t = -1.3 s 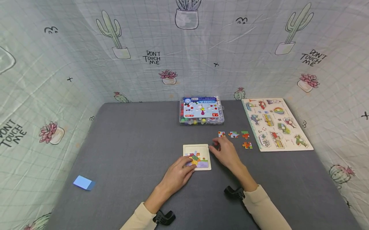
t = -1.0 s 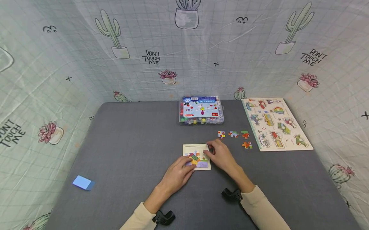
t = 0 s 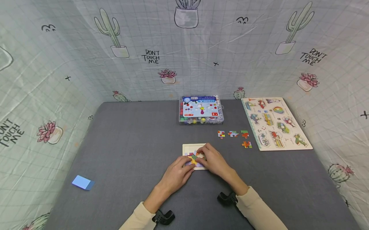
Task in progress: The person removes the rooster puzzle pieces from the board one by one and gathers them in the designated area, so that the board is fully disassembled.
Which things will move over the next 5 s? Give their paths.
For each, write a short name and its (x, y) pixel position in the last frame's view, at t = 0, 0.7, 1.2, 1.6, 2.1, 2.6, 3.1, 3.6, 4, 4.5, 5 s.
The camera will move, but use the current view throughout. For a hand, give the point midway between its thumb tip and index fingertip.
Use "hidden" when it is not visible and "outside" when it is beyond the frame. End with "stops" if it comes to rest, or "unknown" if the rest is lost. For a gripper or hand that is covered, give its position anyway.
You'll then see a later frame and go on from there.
green and multicolored jigsaw piece: (195, 157) (195, 156) (195, 155) (199, 152) (208, 148) (220, 145) (232, 144) (235, 145) stops
right hand: (196, 157) (196, 156) (196, 156) (199, 151) (209, 146) (221, 144) (235, 144) (239, 145) (236, 148) (236, 148) (234, 145)

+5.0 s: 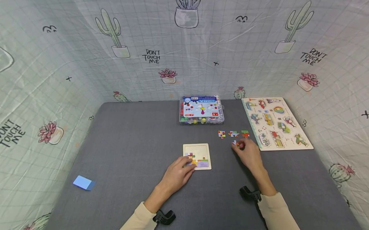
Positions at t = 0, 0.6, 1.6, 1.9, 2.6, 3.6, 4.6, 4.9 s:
lavender, red and green jigsaw piece: (190, 155) (190, 155) (190, 155) (190, 155) (189, 156) (189, 156) (192, 153) (197, 151)
right hand: (235, 145) (220, 139) (195, 148) (190, 153) (189, 156) (190, 156) (193, 151) (199, 149)

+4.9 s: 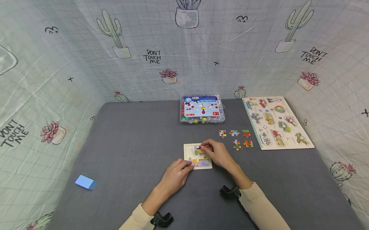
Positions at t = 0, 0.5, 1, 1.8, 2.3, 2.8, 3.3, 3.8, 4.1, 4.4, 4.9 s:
lavender, red and green jigsaw piece: (198, 150) (212, 146) (223, 144) stops
right hand: (200, 148) (216, 145) (226, 143) (226, 146) (225, 145) (224, 144) (217, 147) (209, 154) (205, 159) (203, 162) (204, 162)

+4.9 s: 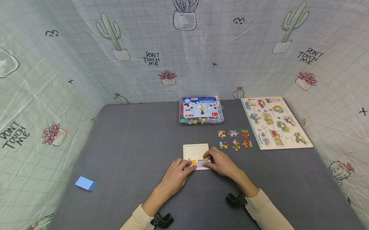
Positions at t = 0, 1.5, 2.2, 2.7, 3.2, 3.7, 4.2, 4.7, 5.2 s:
purple and green corner jigsaw piece: (204, 163) (204, 163) (212, 158) (223, 153) (237, 154) (247, 156) (251, 156) stops
right hand: (203, 163) (204, 161) (212, 155) (225, 152) (240, 151) (249, 154) (255, 155) (253, 156) (252, 153)

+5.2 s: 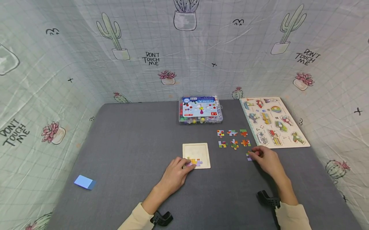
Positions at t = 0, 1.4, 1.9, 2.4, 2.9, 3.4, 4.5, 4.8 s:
yellow and purple jigsaw piece: (195, 162) (195, 162) (195, 162) (195, 162) (194, 162) (195, 162) (213, 154) (221, 151)
right hand: (251, 152) (212, 149) (202, 156) (197, 163) (197, 163) (197, 161) (215, 153) (223, 150)

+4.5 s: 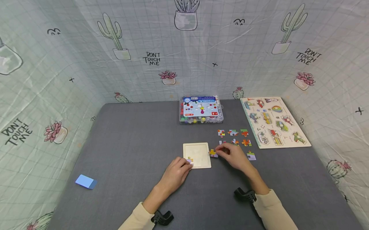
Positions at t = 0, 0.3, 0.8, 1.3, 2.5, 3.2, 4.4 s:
yellow and purple jigsaw piece: (214, 153) (222, 150) (232, 149) (239, 155) stops
right hand: (215, 152) (224, 149) (235, 148) (241, 152) (237, 157) (236, 153) (201, 153)

